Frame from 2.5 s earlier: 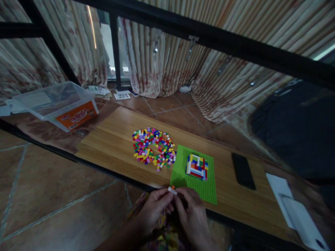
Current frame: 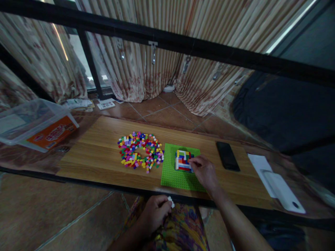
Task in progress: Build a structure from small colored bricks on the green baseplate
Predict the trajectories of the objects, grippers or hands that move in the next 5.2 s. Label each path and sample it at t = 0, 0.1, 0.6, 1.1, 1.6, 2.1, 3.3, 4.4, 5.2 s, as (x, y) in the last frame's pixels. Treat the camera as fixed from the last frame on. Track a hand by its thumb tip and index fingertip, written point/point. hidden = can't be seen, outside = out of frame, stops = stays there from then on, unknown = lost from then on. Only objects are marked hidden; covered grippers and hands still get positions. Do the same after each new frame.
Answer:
white brick: (171, 202) (171, 201) (166, 195) (168, 191) (182, 159) (183, 159) hidden hidden hidden
left hand: (172, 202)/(170, 214) (172, 200)/(171, 212) (170, 197)/(170, 208) (168, 194)/(172, 204) (168, 195)/(173, 200) (169, 194)/(173, 202) (170, 199)/(172, 208) (169, 197)/(174, 203) (170, 198)/(174, 204)
right hand: (191, 161)/(188, 163) (191, 162)/(188, 164) (170, 195)/(166, 193) (172, 191)/(169, 195) (181, 158)/(180, 161) (184, 162)/(181, 161) (157, 179)/(152, 177) (179, 165)/(179, 159) (179, 159)/(179, 159)

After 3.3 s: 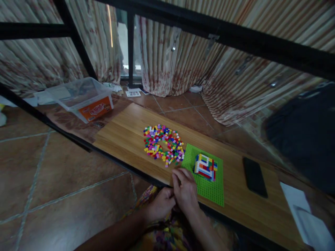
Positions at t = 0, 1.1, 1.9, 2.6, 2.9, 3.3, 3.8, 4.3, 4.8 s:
long red brick: hidden hidden hidden hidden hidden hidden (171, 141) (192, 171) (198, 173)
left hand: (184, 197)/(184, 207) (185, 196)/(187, 203) (184, 197)/(186, 204) (183, 195)/(185, 203) (182, 195)/(183, 206) (184, 195)/(182, 205) (184, 195)/(181, 202) (188, 175)/(191, 169) (196, 173)/(197, 172)
right hand: (175, 174)/(170, 171) (200, 168)/(199, 162) (201, 162)/(200, 162) (169, 142)/(166, 138) (166, 143)/(166, 140) (166, 144)/(166, 141) (173, 143)/(170, 142) (194, 173)/(188, 174) (202, 177)/(195, 175)

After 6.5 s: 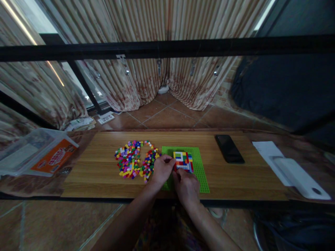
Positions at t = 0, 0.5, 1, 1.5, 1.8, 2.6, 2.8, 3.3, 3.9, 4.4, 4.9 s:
long red brick: (175, 167) (175, 167) (175, 166) (176, 166) (176, 164) (179, 169) (179, 169) (180, 164) stops
left hand: (174, 160)/(175, 162) (173, 158)/(176, 163) (172, 160)/(175, 166) (172, 161)/(175, 165) (172, 161)/(175, 166) (174, 172)/(178, 169) (175, 172)/(178, 169) (174, 169)/(176, 164) (174, 163)/(176, 161) (174, 164)/(177, 164) (175, 159)/(176, 165)
right hand: (175, 172)/(177, 177) (181, 178)/(181, 182) (175, 172)/(177, 171) (176, 170)/(176, 172) (177, 168)/(176, 170) (185, 170)/(183, 170) (185, 170)/(183, 170) (185, 166)/(185, 168) (187, 163)/(185, 164) (187, 160)/(188, 163) (186, 159)/(188, 162)

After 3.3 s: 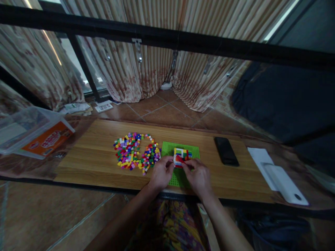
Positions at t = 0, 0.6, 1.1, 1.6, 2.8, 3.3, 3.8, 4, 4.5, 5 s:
left hand: (173, 164)/(176, 160) (173, 158)/(176, 157) (173, 159)/(176, 159) (174, 155)/(175, 160) (144, 179)/(146, 175) (145, 176)/(146, 172) (142, 175)/(140, 166) (143, 175)/(141, 166) (142, 174)/(143, 169) (143, 173)/(143, 170)
right hand: (184, 162)/(183, 164) (186, 160)/(184, 160) (186, 157)/(187, 160) (186, 156)/(186, 159) (161, 183)/(159, 185) (154, 172)/(149, 173) (146, 167)/(140, 165) (146, 166)/(142, 167) (180, 171)/(179, 168) (192, 162)/(191, 160)

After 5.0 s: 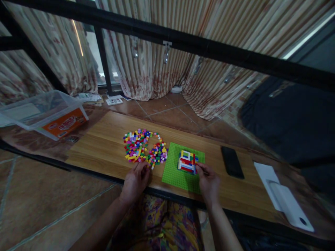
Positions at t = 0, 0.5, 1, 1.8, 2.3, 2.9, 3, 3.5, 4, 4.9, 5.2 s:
small dark green brick: hidden hidden hidden hidden (158, 160) (181, 166) (190, 166) (193, 164) (189, 163) hidden hidden
right hand: (198, 166)/(196, 165) (196, 165)/(197, 164) (197, 164)/(199, 162) (194, 162)/(195, 160) (158, 161)/(155, 158) (183, 168)/(181, 164) (192, 170)/(190, 166) (194, 166)/(192, 165) (191, 164)/(189, 165) (187, 164)/(186, 163) (187, 165)/(185, 163)

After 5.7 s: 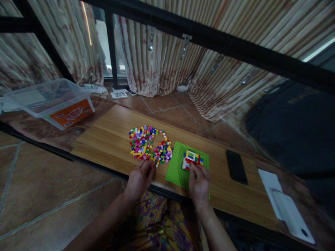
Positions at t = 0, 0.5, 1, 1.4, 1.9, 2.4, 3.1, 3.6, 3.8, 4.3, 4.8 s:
small lime green brick: hidden hidden hidden hidden hidden (164, 163) (155, 168) (167, 163) (188, 164) (197, 164) hidden
left hand: (153, 168)/(155, 165) (153, 168)/(155, 166) (153, 169)/(155, 166) (153, 169)/(155, 166) (153, 169)/(155, 166) (154, 168)/(155, 164) (155, 170)/(156, 171) stops
right hand: (192, 169)/(189, 164) (186, 177)/(182, 172) (164, 161)/(162, 157) (168, 161)/(164, 158) (167, 163)/(162, 159) (165, 163)/(160, 161) (157, 170)/(151, 166) (169, 167)/(164, 162) (189, 170)/(184, 164) (199, 167)/(195, 164) (196, 164)/(192, 164)

